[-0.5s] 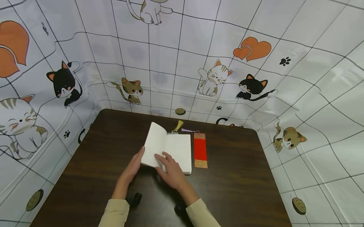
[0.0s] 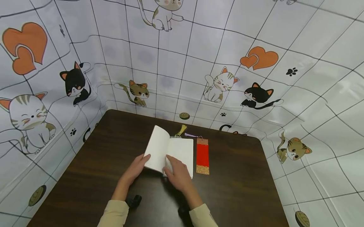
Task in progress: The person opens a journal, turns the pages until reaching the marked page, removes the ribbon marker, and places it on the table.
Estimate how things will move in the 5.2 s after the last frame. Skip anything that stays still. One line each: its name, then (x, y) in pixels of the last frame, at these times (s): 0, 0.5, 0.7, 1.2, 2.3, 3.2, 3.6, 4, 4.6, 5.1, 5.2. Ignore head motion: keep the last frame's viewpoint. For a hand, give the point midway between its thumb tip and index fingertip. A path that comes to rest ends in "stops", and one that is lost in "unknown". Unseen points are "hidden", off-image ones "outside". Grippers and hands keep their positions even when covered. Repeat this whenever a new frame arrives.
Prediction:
right hand: (163, 162) (171, 170) (171, 170) (173, 171) (165, 156) (156, 161) (164, 160) (170, 166) (171, 168) (174, 169) (175, 168)

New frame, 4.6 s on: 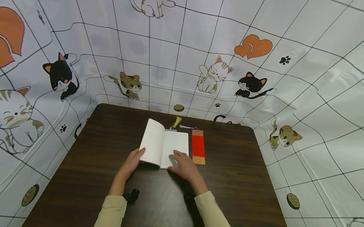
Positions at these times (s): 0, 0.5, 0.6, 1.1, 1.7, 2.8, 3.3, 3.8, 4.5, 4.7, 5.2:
pale green bookmark with yellow tassel: (171, 131) (171, 131) (171, 131) (171, 131) (171, 131) (171, 131) (168, 148) (167, 148) (190, 140) (202, 140) (212, 145)
right hand: (167, 161) (171, 162) (172, 161) (177, 147) (158, 151) (155, 154) (172, 148) (173, 149) (194, 143) (206, 144) (216, 147)

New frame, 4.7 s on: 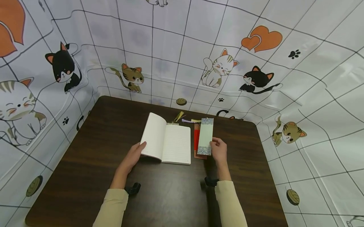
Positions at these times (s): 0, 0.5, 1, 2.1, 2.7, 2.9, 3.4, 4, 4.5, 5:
pale green bookmark with yellow tassel: (205, 136) (215, 140) stops
right hand: (209, 140) (219, 143) (220, 145) (169, 150) (170, 155) (170, 155) (170, 156) (178, 152) (178, 138) (159, 146)

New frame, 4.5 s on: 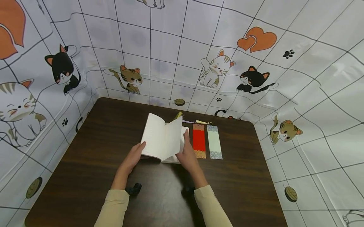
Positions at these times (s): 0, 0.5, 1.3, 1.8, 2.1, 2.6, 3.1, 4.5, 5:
right hand: (177, 138) (158, 146) (156, 148) (168, 155) (170, 155) (171, 156) (176, 153) (153, 150) (158, 147)

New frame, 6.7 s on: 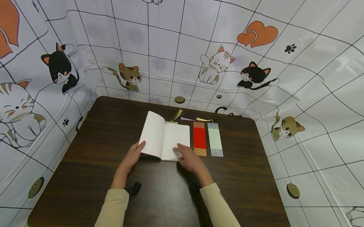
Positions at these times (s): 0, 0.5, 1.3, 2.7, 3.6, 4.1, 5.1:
right hand: (174, 153) (179, 147) (166, 141) (157, 148) (171, 153) (171, 153) (179, 143)

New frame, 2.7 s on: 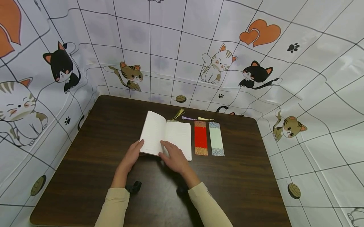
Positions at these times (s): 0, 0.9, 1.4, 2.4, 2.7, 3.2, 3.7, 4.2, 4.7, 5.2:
right hand: (158, 147) (172, 152) (172, 153) (180, 143) (176, 138) (159, 146) (154, 150) (160, 148) (171, 151) (172, 152)

